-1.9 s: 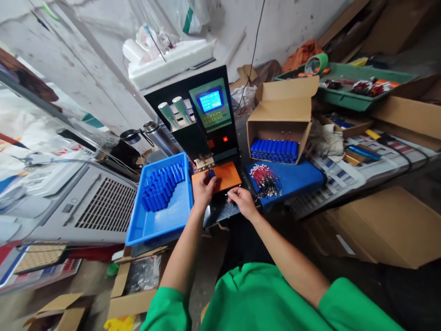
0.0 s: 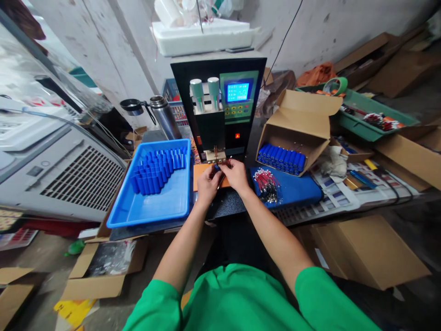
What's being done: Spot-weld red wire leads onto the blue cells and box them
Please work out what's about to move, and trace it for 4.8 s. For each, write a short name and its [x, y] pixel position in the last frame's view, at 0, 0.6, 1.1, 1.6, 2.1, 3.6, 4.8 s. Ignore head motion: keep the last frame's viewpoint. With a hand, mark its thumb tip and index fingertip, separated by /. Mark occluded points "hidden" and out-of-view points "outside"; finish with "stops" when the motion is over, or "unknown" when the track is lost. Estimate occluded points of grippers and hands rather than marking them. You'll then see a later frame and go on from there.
thin wire lead with metal tab: hidden hidden hidden hidden [223, 177] [228, 168] [220, 164]
left hand: [221, 171]/[222, 167] [222, 171]/[222, 170] [216, 177]/[214, 173] [221, 185]/[220, 185] [226, 177]/[222, 180] [223, 172]/[221, 169] [223, 172]/[221, 165]
right hand: [219, 163]/[219, 166] [223, 168]/[226, 173] [227, 166]/[232, 174] [227, 167]/[231, 174] [223, 174]/[225, 176] [228, 163]/[232, 170] [217, 161]/[219, 164]

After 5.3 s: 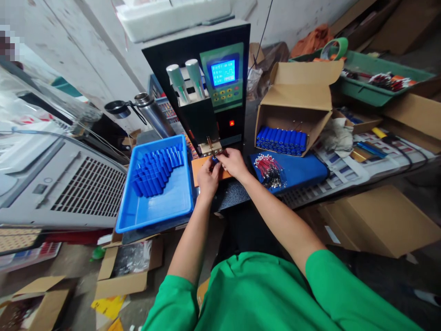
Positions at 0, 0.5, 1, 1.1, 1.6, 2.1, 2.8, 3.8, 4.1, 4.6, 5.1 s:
blue cylindrical battery cell: [214, 161] [214, 162] [219, 165] [224, 162] [306, 136] [306, 135] [306, 132] [306, 132] hidden hidden hidden
red wire lead with metal tab: hidden hidden hidden hidden hidden hidden hidden [282, 146] [287, 135] [236, 171] [232, 175]
left hand: [220, 163]/[217, 156] [220, 163]/[219, 160] [221, 167]/[219, 160] [223, 165]/[217, 158] [222, 164]/[219, 161] [222, 164]/[219, 162] [222, 165]/[220, 163] [223, 165]/[220, 163] [223, 165]/[221, 163] [235, 178]/[233, 174] [230, 182]/[231, 178]
right hand: [213, 153]/[215, 157] [216, 159]/[217, 160] [221, 161]/[222, 169] [228, 158]/[227, 166] [306, 139]/[306, 130] [305, 139]/[306, 134] [275, 154]/[272, 156] [282, 144]/[282, 145] [287, 131]/[288, 132] [237, 159]/[240, 158] [232, 162]/[236, 162]

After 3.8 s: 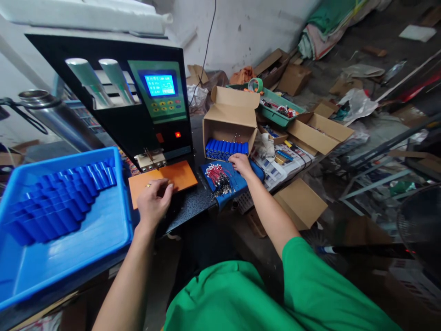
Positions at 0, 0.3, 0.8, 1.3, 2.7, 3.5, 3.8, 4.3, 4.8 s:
blue cylindrical battery cell: hidden hidden hidden hidden hidden [60, 228] [140, 189] [163, 181] [161, 181]
red wire lead with metal tab: [229, 161] [230, 151] [185, 189] [181, 194] [181, 197] [172, 189] [173, 185] [173, 182] [165, 174]
left hand: [171, 185]/[169, 183] [172, 184]/[170, 182] [184, 197]/[184, 192] [179, 202]/[182, 197] [156, 214]/[156, 204] [87, 223]/[71, 218] [150, 191]/[144, 185] [170, 183]/[167, 181] [168, 182]/[167, 177]
right hand: [229, 159]/[229, 160] [230, 148]/[231, 149] [185, 176]/[189, 176] [180, 180]/[184, 180] [170, 205]/[175, 206] [171, 187]/[176, 189] [173, 181]/[177, 184] [174, 177]/[177, 180] [162, 172]/[166, 176]

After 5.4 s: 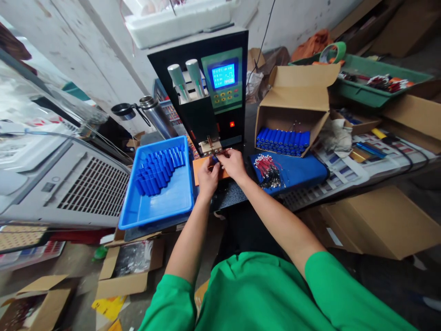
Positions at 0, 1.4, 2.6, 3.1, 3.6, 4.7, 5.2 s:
thin wire lead with metal tab: hidden hidden [217, 170] [225, 163] [224, 160] [219, 155] [218, 155]
left hand: [218, 162]/[219, 158] [219, 162]/[217, 157] [218, 173]/[218, 175] [220, 173]/[222, 160] [218, 165]/[215, 161] [219, 163]/[218, 159] [219, 162]/[218, 158]
right hand: [216, 153]/[217, 156] [217, 157]/[225, 163] [218, 170]/[219, 171] [225, 161]/[227, 164] [225, 156]/[230, 160] [217, 153]/[222, 159] [217, 153]/[219, 158]

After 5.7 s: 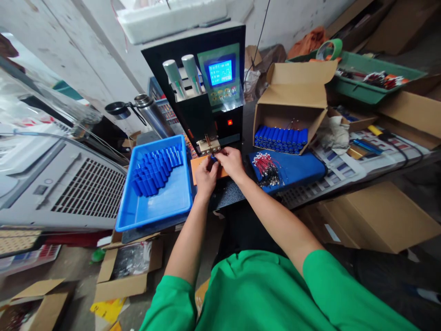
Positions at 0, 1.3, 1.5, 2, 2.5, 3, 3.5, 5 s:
blue cylindrical battery cell: [213, 160] [213, 161] [212, 161] [215, 163] [222, 163] [297, 138] [298, 130] [303, 131]
right hand: [215, 153]/[217, 157] [215, 153]/[217, 158] [216, 158]/[216, 159] [216, 166]/[216, 163] [218, 162]/[218, 166] [291, 138]/[291, 129] [295, 136]/[295, 126] [268, 144]/[268, 149]

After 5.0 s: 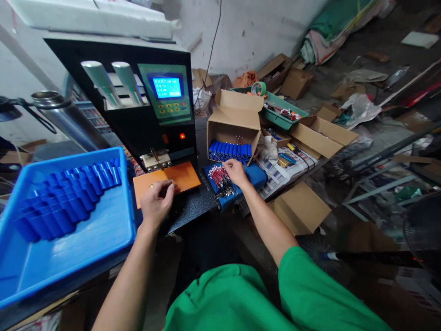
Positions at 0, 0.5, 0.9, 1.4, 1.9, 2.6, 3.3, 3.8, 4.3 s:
blue cylindrical battery cell: hidden hidden hidden hidden hidden [45, 231] [164, 219] [167, 220] [152, 195]
red wire lead with metal tab: [223, 166] [187, 185] [177, 198] [179, 199] [171, 221] [188, 219] [186, 208] [183, 211] [189, 204]
left hand: [174, 185]/[172, 183] [178, 191]/[179, 190] [177, 201]/[176, 201] [176, 202]/[174, 207] [175, 221]/[170, 221] [76, 238]/[63, 226] [184, 209]/[180, 214] [185, 210]/[180, 217] [160, 191]/[148, 179]
right hand: [223, 162]/[223, 167] [191, 188]/[195, 191] [178, 202]/[180, 206] [180, 200]/[183, 193] [168, 222]/[175, 222] [187, 215]/[190, 218] [185, 205]/[187, 208] [183, 210]/[186, 211] [189, 201]/[192, 204]

